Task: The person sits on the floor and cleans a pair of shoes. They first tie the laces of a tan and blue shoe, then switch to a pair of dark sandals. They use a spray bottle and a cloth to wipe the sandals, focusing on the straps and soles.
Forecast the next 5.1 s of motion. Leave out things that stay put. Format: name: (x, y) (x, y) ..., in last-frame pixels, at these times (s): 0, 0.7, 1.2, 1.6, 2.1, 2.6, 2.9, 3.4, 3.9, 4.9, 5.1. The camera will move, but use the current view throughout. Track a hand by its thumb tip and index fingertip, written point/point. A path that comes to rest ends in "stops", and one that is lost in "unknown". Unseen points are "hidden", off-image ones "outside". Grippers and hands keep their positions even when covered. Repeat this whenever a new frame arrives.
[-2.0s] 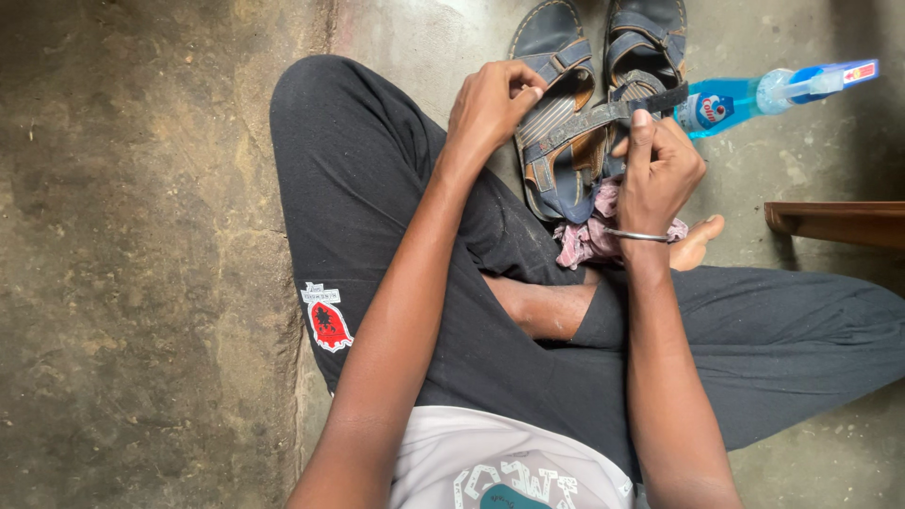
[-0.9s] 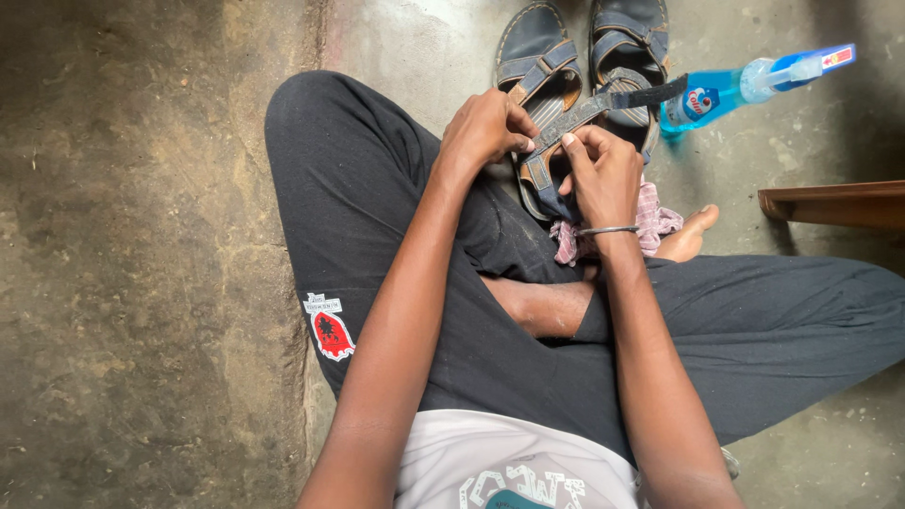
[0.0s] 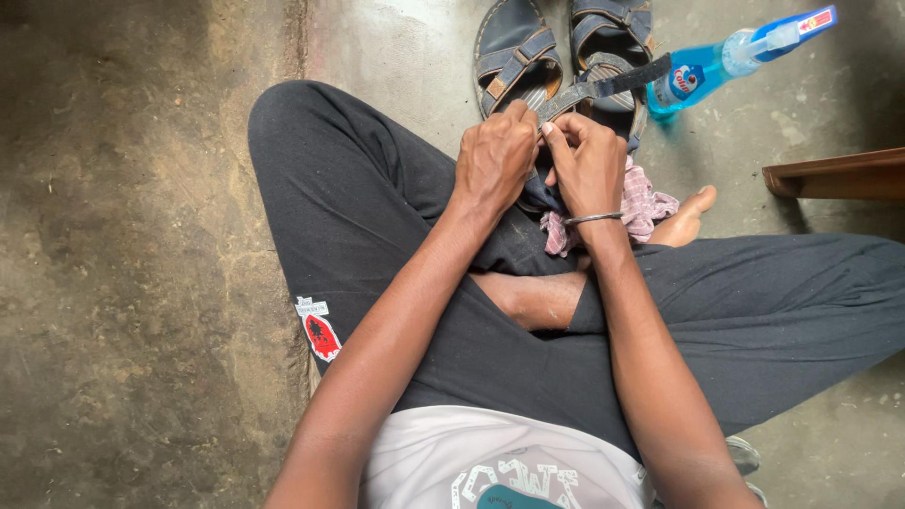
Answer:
dark blue and tan sandal: (523, 93) (522, 104) (525, 97) (530, 99) (528, 92) (536, 77) (534, 91) (510, 103) (505, 98) (494, 89) (502, 90)
pink checked cloth: (632, 206) (632, 206) (632, 206) (593, 211) (584, 205) (571, 219) (571, 219) (570, 208) (570, 182) (513, 128) (515, 157)
left hand: (525, 134)/(521, 133) (415, 53)/(435, 69) (533, 130)/(523, 116) (522, 118)/(515, 105) (485, 77)/(481, 73) (448, 71)/(436, 56) (479, 67)/(460, 55) (513, 81)/(507, 95) (498, 76)/(506, 106) (492, 72)/(493, 74) (498, 71)/(494, 76)
right hand: (546, 125)/(545, 137) (543, 125)/(541, 138) (544, 128)/(540, 141) (596, 164)/(617, 154) (600, 157)/(618, 158) (571, 139)/(582, 160) (564, 148)/(578, 159) (527, 177)/(559, 165) (572, 152)/(592, 122) (507, 88)/(502, 67) (515, 150)/(507, 128)

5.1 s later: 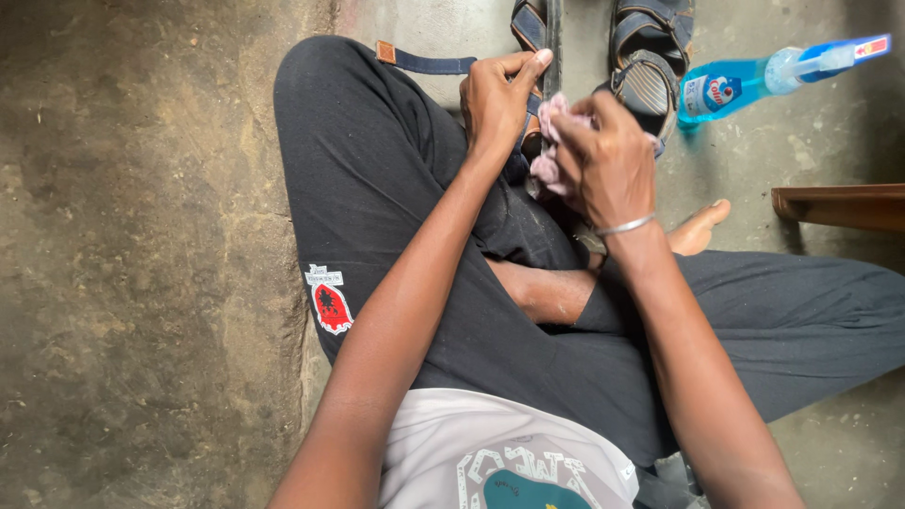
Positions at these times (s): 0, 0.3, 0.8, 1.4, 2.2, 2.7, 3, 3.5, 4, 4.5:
dark blue and tan sandal: (544, 78) (546, 85) (554, 89) (548, 89) (555, 76) (555, 69) (553, 73) (619, 81) (652, 84) (592, 82)
pink checked cloth: (554, 148) (566, 186) (570, 172) (594, 168) (581, 179) (555, 150) (554, 193) (612, 224) (632, 217) (657, 189)
left hand: (545, 57)/(538, 61) (551, 58)/(540, 61) (554, 63)/(546, 72) (548, 60)/(541, 65) (551, 59)/(541, 63) (562, 61)/(544, 77) (549, 57)/(538, 77) (577, 55)/(585, 82) (599, 84)/(592, 47) (586, 70)/(594, 62)
right hand: (557, 142)/(553, 118) (571, 170)/(576, 151) (554, 148)/(554, 120) (603, 115)/(609, 100) (548, 205)/(544, 165) (555, 134)/(562, 113) (557, 197)/(558, 182) (653, 134)/(625, 131) (634, 149)/(654, 133) (698, 154)/(725, 100)

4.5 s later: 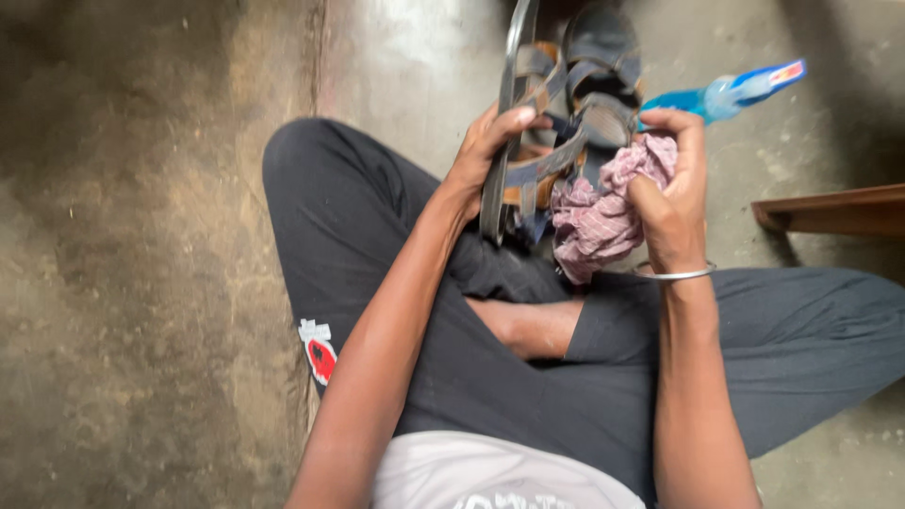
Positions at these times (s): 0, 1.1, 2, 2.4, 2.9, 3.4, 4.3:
dark blue and tan sandal: (534, 124) (504, 106) (475, 108) (417, 75) (473, 91) (535, 111) (522, 107)
pink checked cloth: (605, 209) (586, 187) (565, 126) (571, 145) (566, 160) stops
blue spray bottle: (710, 100) (710, 100) (680, 147) (681, 186) (707, 209) (571, 232) (624, 205)
left hand: (522, 116)/(537, 107) (483, 86)/(512, 89) (412, 70)/(496, 53) (346, 75)/(402, 39) (414, 72)/(482, 60) (495, 82)/(541, 88) (479, 79)/(536, 85)
right hand: (629, 173)/(642, 124) (656, 153)/(653, 153) (632, 134)/(656, 126) (637, 160)/(665, 160) (720, 172)/(717, 119) (582, 232)/(546, 194) (657, 128)/(627, 132)

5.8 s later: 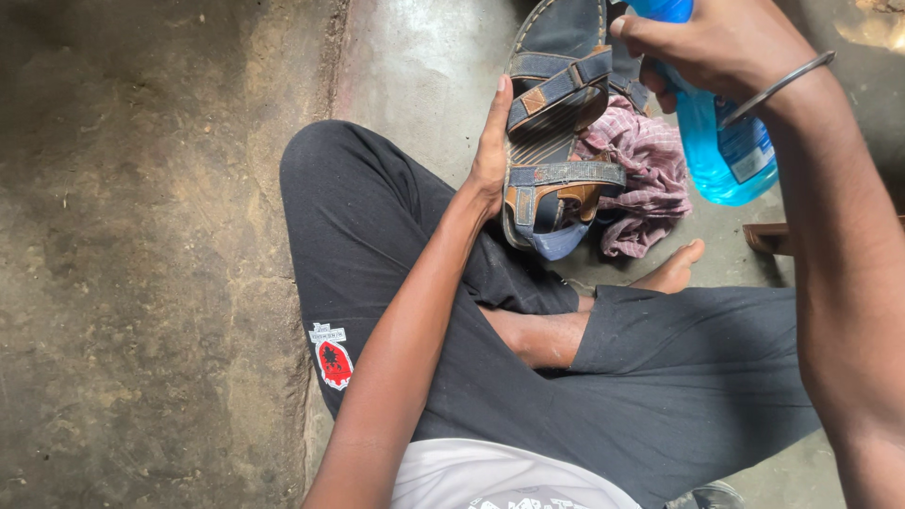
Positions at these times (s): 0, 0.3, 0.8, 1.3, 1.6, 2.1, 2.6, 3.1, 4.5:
dark blue and tan sandal: (559, 130) (557, 129) (558, 130) (537, 126) (538, 127) (546, 131) (542, 128) (527, 125) (502, 110)
blue spray bottle: (707, 92) (712, 87) (703, 88) (692, 225) (695, 236) (711, 152) (736, 118) (786, 153) (797, 156)
left hand: (500, 80)/(569, 99) (498, 79)/(565, 91) (501, 78)/(569, 92) (473, 78)/(555, 82) (479, 79)/(556, 83) (491, 82)/(559, 87) (483, 82)/(555, 85) (467, 75)/(551, 79) (429, 84)/(508, 68)
right hand: (624, 31)/(634, 47) (623, 29)/(633, 47) (605, 26)/(620, 49) (609, 189)/(650, 195) (615, 201)/(637, 193) (629, 96)/(655, 89) (766, 26)/(743, 55) (832, 108)/(835, 103) (812, 202)/(845, 157)

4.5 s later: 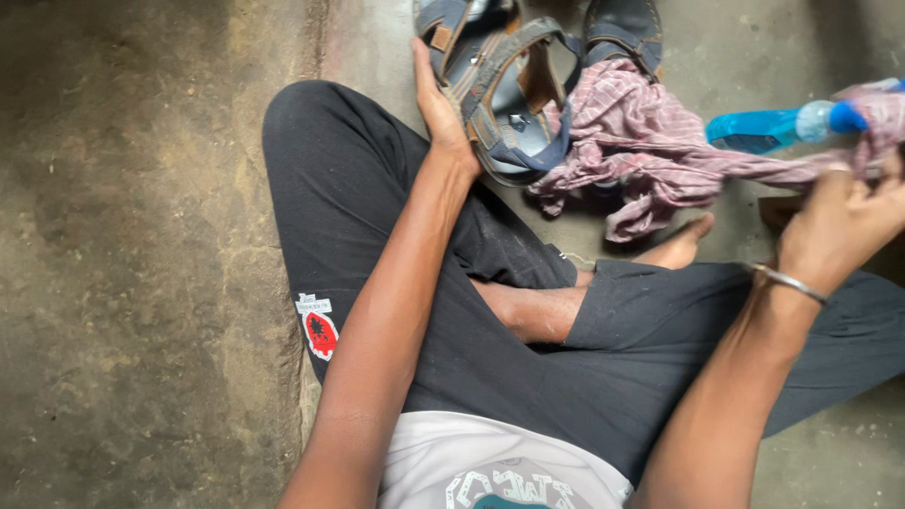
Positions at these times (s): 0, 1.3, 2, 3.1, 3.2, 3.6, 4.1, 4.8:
dark blue and tan sandal: (491, 73) (485, 65) (490, 70) (488, 72) (489, 70) (504, 70) (512, 72) (499, 71)
pink checked cloth: (643, 148) (616, 156) (605, 147) (616, 185) (619, 187) (625, 188) (629, 185) (620, 189)
blue spray bottle: (799, 124) (835, 82) (799, 67) stops
left hand: (414, 43)/(498, 27) (411, 42)/(467, 22) (409, 41)/(471, 21) (412, 46)/(480, 25) (411, 46)/(481, 26) (428, 39)/(500, 20) (437, 43)/(507, 25) (417, 47)/(465, 18)
right hand: (812, 173)/(850, 124) (784, 99)/(868, 93) (597, 137)/(623, 97) (529, 204)/(522, 169) (532, 204)/(527, 165) (530, 217)/(521, 178) (543, 191)/(552, 136) (558, 202)/(552, 167)

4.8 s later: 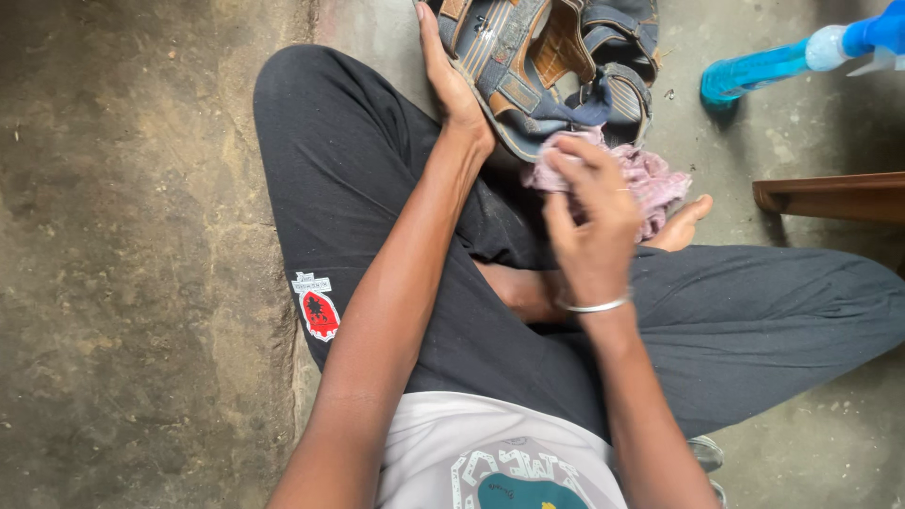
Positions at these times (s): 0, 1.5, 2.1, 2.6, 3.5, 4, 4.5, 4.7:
dark blue and tan sandal: (506, 48) (567, 61) (555, 60) (550, 60) (593, 134) (600, 117) (585, 142) (582, 137)
pink checked cloth: (625, 177) (643, 181) (633, 181) (625, 179) (668, 157) (698, 115) (671, 142) (666, 136)
left hand: (420, 18)/outside (501, 21)/(583, 30) (486, 17)/(568, 19) outside (559, 53)/(611, 93) (546, 43)/(606, 76) (563, 55)/(581, 68) (555, 52)/(612, 84)
right hand: (567, 191)/(563, 154) (501, 154)/(538, 70) (486, 164)/(537, 78) (588, 219)/(583, 189) (659, 67)/(650, 47) outside (640, 42)/outside (630, 28)/(630, 18)

